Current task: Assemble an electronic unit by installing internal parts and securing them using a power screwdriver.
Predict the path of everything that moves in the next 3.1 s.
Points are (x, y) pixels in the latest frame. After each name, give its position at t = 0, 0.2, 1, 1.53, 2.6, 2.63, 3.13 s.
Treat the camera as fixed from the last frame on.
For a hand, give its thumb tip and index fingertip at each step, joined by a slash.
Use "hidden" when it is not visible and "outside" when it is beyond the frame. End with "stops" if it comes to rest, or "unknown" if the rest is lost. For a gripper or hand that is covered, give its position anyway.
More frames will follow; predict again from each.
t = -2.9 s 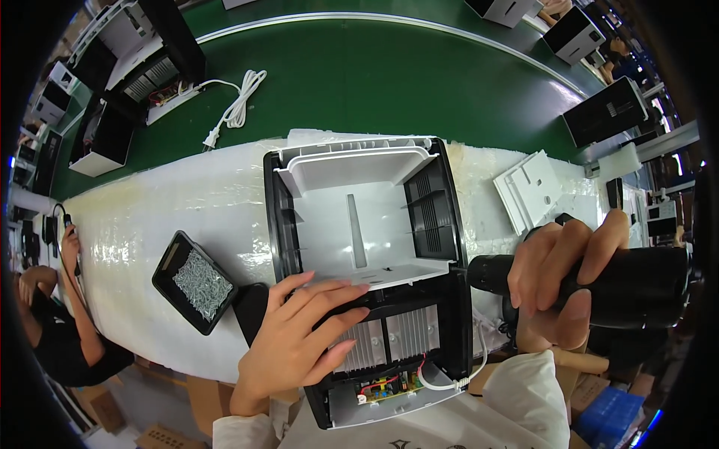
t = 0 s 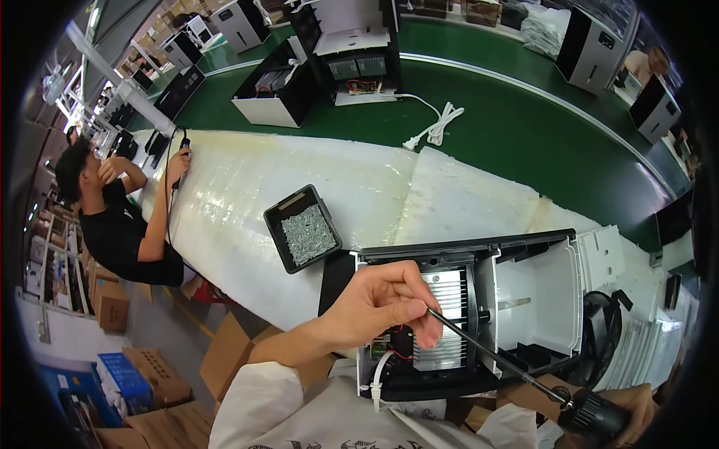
black power screwdriver: hidden (590, 414) (587, 214) (572, 221) (587, 202) (602, 196) (648, 370)
black and white electronic unit: (466, 317) (466, 317) (470, 301) (468, 295) (466, 312) (469, 311) (489, 244)
left hand: (419, 304)/(427, 306) (426, 322)/(445, 294) (422, 276)/(437, 248) (420, 277)/(438, 250) (378, 317)/(368, 263) (383, 320)/(375, 263) (457, 143)/(487, 135)

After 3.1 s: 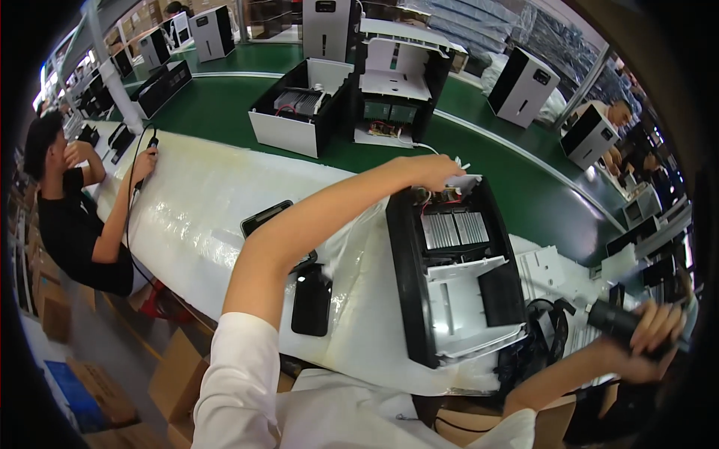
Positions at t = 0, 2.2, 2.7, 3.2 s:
black power screwdriver: (624, 326) hidden hidden (494, 402)
black and white electronic unit: (458, 269) (437, 247) (437, 247) (438, 264)
left hand: (437, 180)/(463, 175) (365, 307)/(365, 305) (383, 347)/(401, 308) (398, 376)/(385, 350)

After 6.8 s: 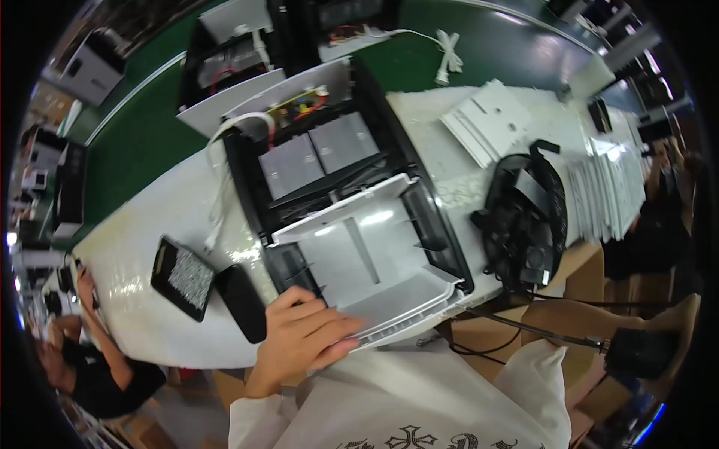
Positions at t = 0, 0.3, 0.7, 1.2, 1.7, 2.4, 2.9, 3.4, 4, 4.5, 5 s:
black power screwdriver: hidden (602, 373) (565, 392) (553, 385) (551, 372) (557, 364) (620, 380) (626, 320) (615, 238) (618, 229) (612, 209)
black and white electronic unit: (343, 208) (366, 198) (361, 198) (360, 199) (351, 197) (337, 216) (361, 208) (357, 195) (280, 184) (158, 30) (164, 24)
left hand: (360, 345)/(358, 324) (357, 337)/(358, 325) (352, 331)/(353, 325) (351, 333)/(354, 326) (348, 331)/(351, 327) (354, 325)/(354, 326) (384, 343)/(386, 315) (401, 322)/(427, 288) (296, 363)/(272, 332) (88, 41)/(87, 45) (217, 45)/(216, 36)

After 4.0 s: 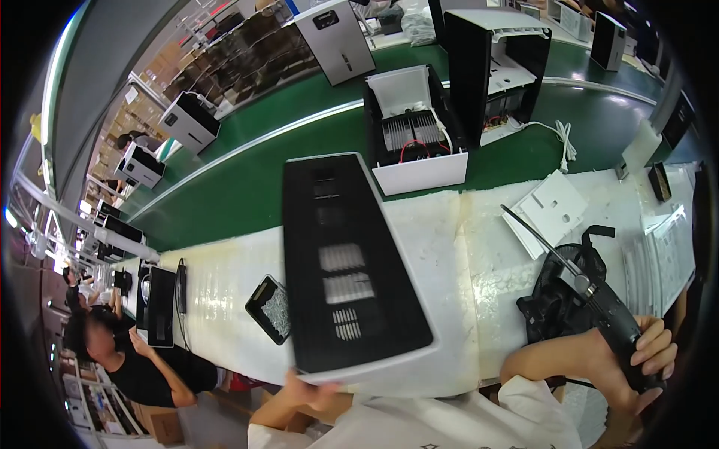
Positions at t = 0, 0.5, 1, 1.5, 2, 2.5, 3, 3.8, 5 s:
black power screwdriver: (616, 326) (611, 318) (603, 305) (612, 322) (604, 253) (488, 253) (489, 263) stops
black and white electronic unit: (351, 269) (263, 122) (269, 129) stops
black and white electronic unit: (413, 132) (413, 132) (413, 132) (427, 131) (394, 280) (397, 317) stops
bundled white power cord: (438, 126) (438, 126) (438, 126) (453, 122) (418, 256) (403, 303) (430, 304) outside (508, 419)
left hand: (336, 388)/(325, 362) (200, 112)/(199, 114) (313, 141)/(312, 132) (387, 145)/(390, 128) (335, 360)/(328, 314) (337, 329)/(354, 313) (411, 293)/(421, 284) (423, 418)/(434, 405) (415, 412)/(420, 409)
right hand: (642, 402)/(658, 373) (653, 372)/(659, 351) (663, 344)/(667, 324) (669, 351)/(669, 329) (658, 215)/(610, 197) (475, 230)/(487, 218) (487, 319)/(486, 291) (445, 422)/(460, 412) (452, 419)/(472, 399)

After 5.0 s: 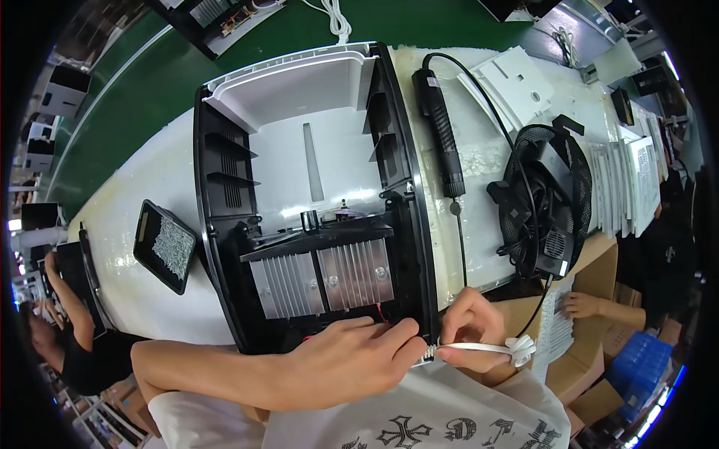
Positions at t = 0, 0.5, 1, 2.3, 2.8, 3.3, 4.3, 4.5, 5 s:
black power screwdriver: (439, 135) (439, 135) (439, 135) (439, 135) (439, 135) (439, 135) (439, 135) (439, 135) (495, 71)
black and white electronic unit: (315, 213) (315, 213) (321, 214) (310, 220) (306, 219) (310, 219) (251, 226) stops
white plastic divider panel: (511, 88) (511, 88) (511, 88) (515, 88) outside (258, 170) (279, 189) (269, 188) (269, 188)
bundled white power cord: (511, 350) (504, 324) (498, 318) (408, 322) stops
left hand: (381, 358)/(388, 354) (386, 355)/(388, 350) (381, 384)/(413, 352) (252, 270)/(271, 258) (245, 259)/(226, 210) (243, 230)/(206, 162) (172, 248)/(164, 233) (171, 247)/(164, 242) (147, 238)/(149, 234)
right hand: (432, 358)/(453, 326) (438, 341)/(444, 306) (430, 350)/(431, 279) (530, 88)/(556, 82) (526, 3)/outside (348, 179)/(313, 151) (334, 188)/(313, 169) (400, 83)/(409, 57) (493, 29)/(537, 6)

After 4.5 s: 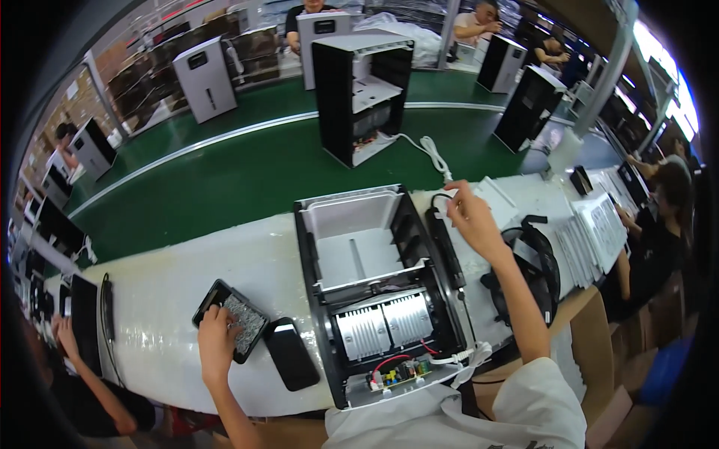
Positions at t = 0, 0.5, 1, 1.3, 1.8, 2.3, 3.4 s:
black power screwdriver: (446, 249) (497, 198) (578, 301) (585, 312) (591, 325) (583, 377) (544, 387)
left hand: (235, 329)/(231, 323) (211, 314)/(213, 311) (322, 334)/(323, 332) (375, 318)/(373, 327) (404, 336)/(399, 325) (239, 320)/(237, 317) (241, 334)/(245, 335)
right hand: (443, 213)/(446, 196) (496, 178)/(514, 156) (656, 310)/(649, 286) (649, 311)/(655, 278) (648, 324)/(656, 305) (639, 388)/(645, 349) (511, 424)/(543, 375)

